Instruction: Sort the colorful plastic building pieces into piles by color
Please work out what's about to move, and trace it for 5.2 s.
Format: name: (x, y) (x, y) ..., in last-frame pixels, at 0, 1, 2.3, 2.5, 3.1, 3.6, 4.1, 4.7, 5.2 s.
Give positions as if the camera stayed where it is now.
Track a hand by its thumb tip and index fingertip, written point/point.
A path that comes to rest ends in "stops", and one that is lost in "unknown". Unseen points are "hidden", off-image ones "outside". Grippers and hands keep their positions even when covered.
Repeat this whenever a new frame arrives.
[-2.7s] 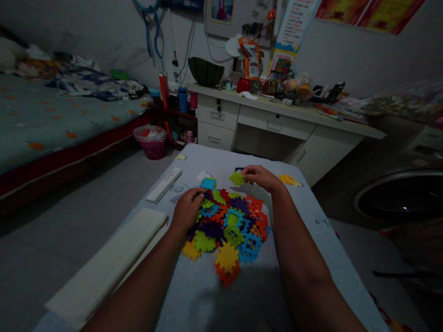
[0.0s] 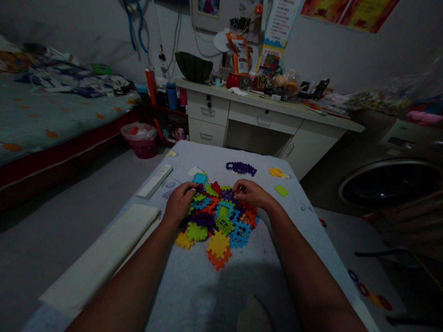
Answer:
solid purple plastic tile: (228, 196) (246, 173) (245, 169) (248, 169) hidden hidden hidden hidden hidden
purple window tile: hidden (225, 194) (225, 194) (225, 194) (229, 176) (247, 169) stops
right hand: (235, 198)/(234, 193) (252, 173)/(253, 169) (247, 173)/(245, 173) (232, 186)/(231, 186) (235, 176)/(237, 174) (249, 169)/(254, 170) (249, 171)/(253, 167) (233, 175)/(231, 172) (220, 191)/(213, 184)

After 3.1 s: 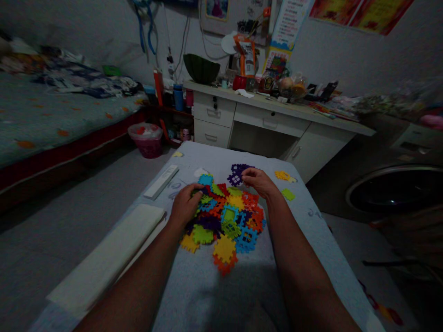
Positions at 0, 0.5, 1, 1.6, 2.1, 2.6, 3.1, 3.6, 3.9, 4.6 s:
purple window tile: (235, 178) (253, 172) (253, 170) (254, 171) (254, 171) (254, 171) hidden hidden hidden hidden
red plastic tile: (223, 189) (223, 189) (223, 189) (223, 189) (223, 187) (224, 192) (228, 193) (287, 203) (291, 216) (294, 217)
right hand: (242, 178)/(243, 176) (255, 172)/(260, 173) (255, 174)/(259, 170) (239, 178)/(237, 175) (226, 193)/(219, 186) (228, 189)/(224, 188) (234, 193)/(234, 191) (294, 206)/(294, 206) (301, 221)/(298, 219) (295, 219)/(293, 213)

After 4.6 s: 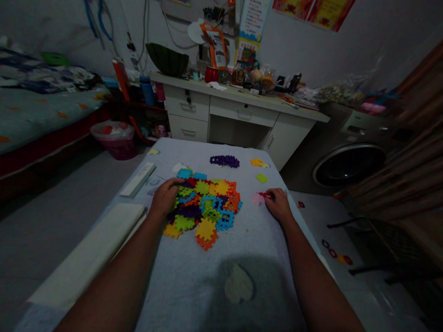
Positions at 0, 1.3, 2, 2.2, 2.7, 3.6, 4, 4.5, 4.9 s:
red plastic tile: (265, 196) (264, 200) (274, 221) (267, 212) (233, 194) (225, 195) (221, 196) stops
lime green plastic tile: hidden hidden hidden hidden hidden (217, 182) (224, 172) (270, 174) (264, 176)
right hand: (267, 198)/(266, 193) (266, 204)/(265, 201) (274, 226)/(273, 221) (266, 217)/(267, 214) (230, 197)/(229, 193) (214, 184)/(217, 177) (224, 178)/(223, 168) (269, 176)/(271, 174) (265, 179)/(266, 176)

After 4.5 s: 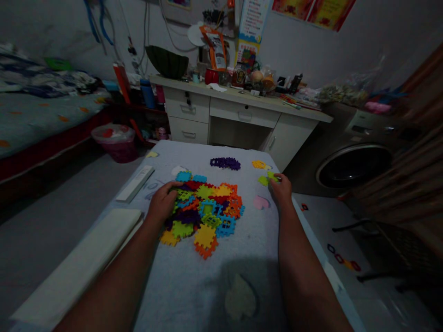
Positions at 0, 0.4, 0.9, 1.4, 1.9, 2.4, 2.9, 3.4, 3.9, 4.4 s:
solid yellow plastic tile: (224, 190) (224, 190) (224, 190) (222, 192) (242, 175) (267, 165) (262, 165) stops
orange plastic tile: hidden hidden hidden hidden (229, 190) (229, 190) (229, 190) (229, 190) (228, 190) (265, 190)
right hand: (271, 179)/(273, 176) (267, 182)/(268, 178) (251, 178)/(250, 174) (231, 193)/(227, 191) (248, 176)/(249, 174) (273, 166)/(273, 164) (268, 169)/(266, 166) (263, 171)/(260, 169) (232, 195)/(231, 190) (267, 195)/(262, 187)

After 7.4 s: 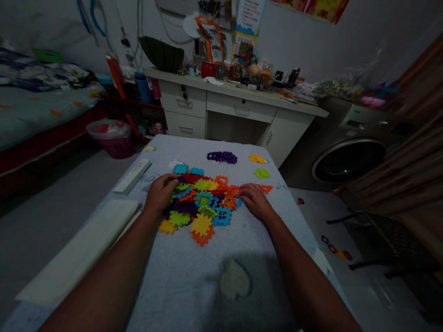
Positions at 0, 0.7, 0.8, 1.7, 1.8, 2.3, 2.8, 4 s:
orange window tile: (235, 192) (277, 186) (276, 187) (271, 187) stops
orange lattice tile: (229, 202) (229, 202) (229, 202) (229, 202) (229, 202) (229, 202) (231, 198) (258, 190)
right hand: (242, 196)/(238, 196) (285, 183)/(281, 181) (284, 183)/(281, 182) (271, 189)/(271, 185) (270, 188)/(271, 182) (235, 189)/(228, 179) (241, 189)/(236, 190) (255, 192)/(254, 185)

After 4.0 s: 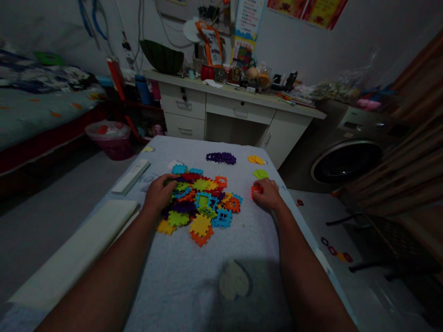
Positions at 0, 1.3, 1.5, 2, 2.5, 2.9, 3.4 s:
orange cutout tile: (233, 205) (232, 205) (233, 206) (240, 207) (257, 190) (263, 189) (264, 189)
right hand: (254, 193)/(254, 186) (235, 203)/(230, 195) (236, 203)/(231, 195) (244, 205)/(241, 200) (262, 189)/(255, 182) (270, 186)/(269, 178) (265, 191)/(263, 183)

